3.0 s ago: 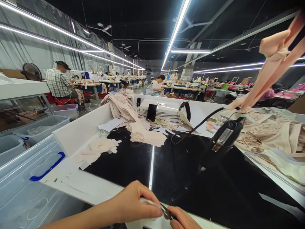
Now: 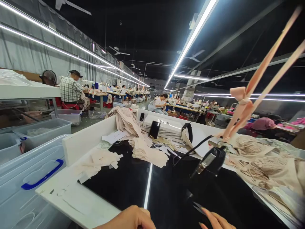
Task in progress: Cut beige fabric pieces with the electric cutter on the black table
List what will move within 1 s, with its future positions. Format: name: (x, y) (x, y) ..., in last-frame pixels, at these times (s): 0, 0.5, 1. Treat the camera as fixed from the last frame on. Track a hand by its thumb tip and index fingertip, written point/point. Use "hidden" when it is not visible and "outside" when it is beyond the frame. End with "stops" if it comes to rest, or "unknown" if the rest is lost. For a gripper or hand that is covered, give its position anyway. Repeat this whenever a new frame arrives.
beige fabric piece: hidden (150, 210) (146, 157)

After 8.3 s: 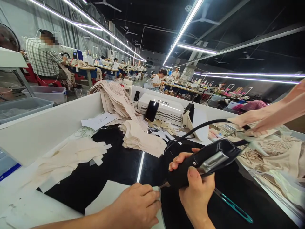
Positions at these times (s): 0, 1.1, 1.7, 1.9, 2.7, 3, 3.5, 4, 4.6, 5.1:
black electric cutter: (204, 163) (208, 163) (203, 163) (203, 162) (196, 162) (219, 169) (251, 200) (247, 202) (242, 203) (250, 212)
beige fabric piece: (122, 201) (119, 202) (119, 203) (119, 203) (119, 203) (125, 195) (120, 193) stops
left hand: (161, 217)/(158, 203) (159, 216)/(156, 202) (158, 214)/(157, 202) (159, 215)/(157, 201) (159, 217)/(157, 202) (149, 193)/(150, 185) outside/(165, 221) outside/(161, 223) outside/(163, 223) outside/(164, 221)
right hand: (189, 162)/(193, 153) (190, 161)/(195, 152) (186, 160)/(192, 153) (185, 160)/(191, 152) (181, 159)/(187, 151) (193, 168)/(203, 158) (216, 196)/(223, 180) (213, 197)/(219, 180) (209, 195)/(217, 182) (217, 203)/(220, 186)

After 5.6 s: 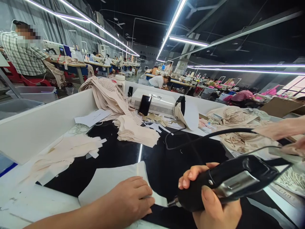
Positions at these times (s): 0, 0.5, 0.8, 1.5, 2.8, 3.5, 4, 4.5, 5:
black electric cutter: (226, 183) (211, 171) (205, 169) (215, 171) (217, 176) (201, 153) (192, 156) (188, 158) (190, 163)
beige fabric piece: (119, 182) (120, 185) (120, 185) (120, 186) (124, 183) (134, 199) (133, 197) (133, 197) (131, 200)
left hand: (152, 210)/(153, 205) (153, 212)/(148, 207) (153, 212)/(150, 206) (153, 211)/(147, 208) (146, 189)/(147, 192) (145, 186)/(151, 182) (147, 199)/(155, 188) (147, 196)/(155, 187) (148, 196)/(157, 186)
right hand: (200, 179)/(207, 167) (189, 167)/(196, 157) (181, 164)/(190, 156) (192, 168)/(201, 160) (193, 172)/(201, 163) (184, 153)/(191, 148) (178, 155)/(185, 148) (176, 156)/(180, 153) (175, 163)/(179, 156)

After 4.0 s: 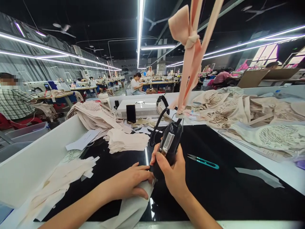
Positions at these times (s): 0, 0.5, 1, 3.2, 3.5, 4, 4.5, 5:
black electric cutter: (167, 148) (165, 150) (166, 154) hidden (177, 156) (156, 141) (156, 142) (160, 146)
left hand: (148, 202)/(153, 188) (148, 199)/(153, 188) (148, 199)/(155, 187) (139, 187)/(143, 185) (140, 188)/(143, 186) stops
right hand: (155, 150)/(161, 143) (154, 152)/(159, 148) (153, 158)/(158, 150) unknown

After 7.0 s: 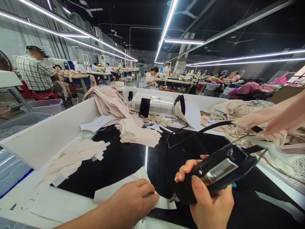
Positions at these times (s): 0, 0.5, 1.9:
black electric cutter: (214, 173) (200, 166) (196, 150)
beige fabric piece: (133, 188) (133, 189) (140, 193)
left hand: (154, 203)/(157, 204) (151, 203)/(158, 203) (143, 176)/(144, 173)
right hand: (190, 170)/(200, 160) (181, 165)/(191, 154) (176, 155)/(185, 147)

